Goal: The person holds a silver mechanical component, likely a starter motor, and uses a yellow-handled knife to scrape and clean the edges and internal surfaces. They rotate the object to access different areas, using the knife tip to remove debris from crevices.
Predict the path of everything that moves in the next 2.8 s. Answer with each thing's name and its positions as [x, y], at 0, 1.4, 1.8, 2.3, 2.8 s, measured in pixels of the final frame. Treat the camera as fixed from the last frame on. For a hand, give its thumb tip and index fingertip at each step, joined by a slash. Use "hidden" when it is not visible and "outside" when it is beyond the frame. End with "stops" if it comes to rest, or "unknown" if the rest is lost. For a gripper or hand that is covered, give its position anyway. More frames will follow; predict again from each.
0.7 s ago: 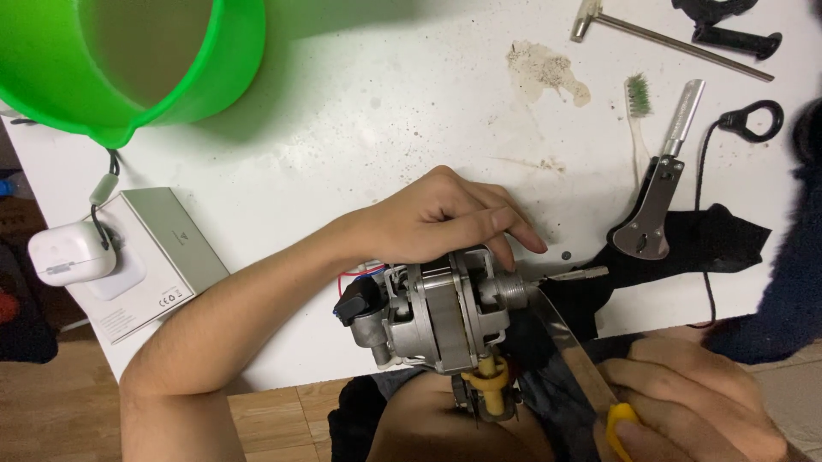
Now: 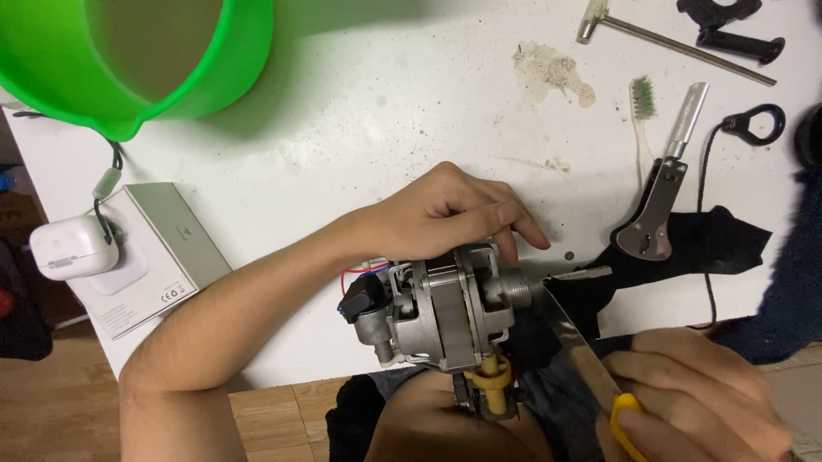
yellow-handled knife: [597, 375] [595, 381] [593, 371] [593, 375] [681, 355]
left hand: [514, 218]/[515, 265] [514, 213]/[534, 242] stops
right hand: [620, 407]/[612, 405] [597, 395]/[604, 399] [594, 385]/[595, 397] [578, 389]/[601, 403] [669, 358]/[648, 343]

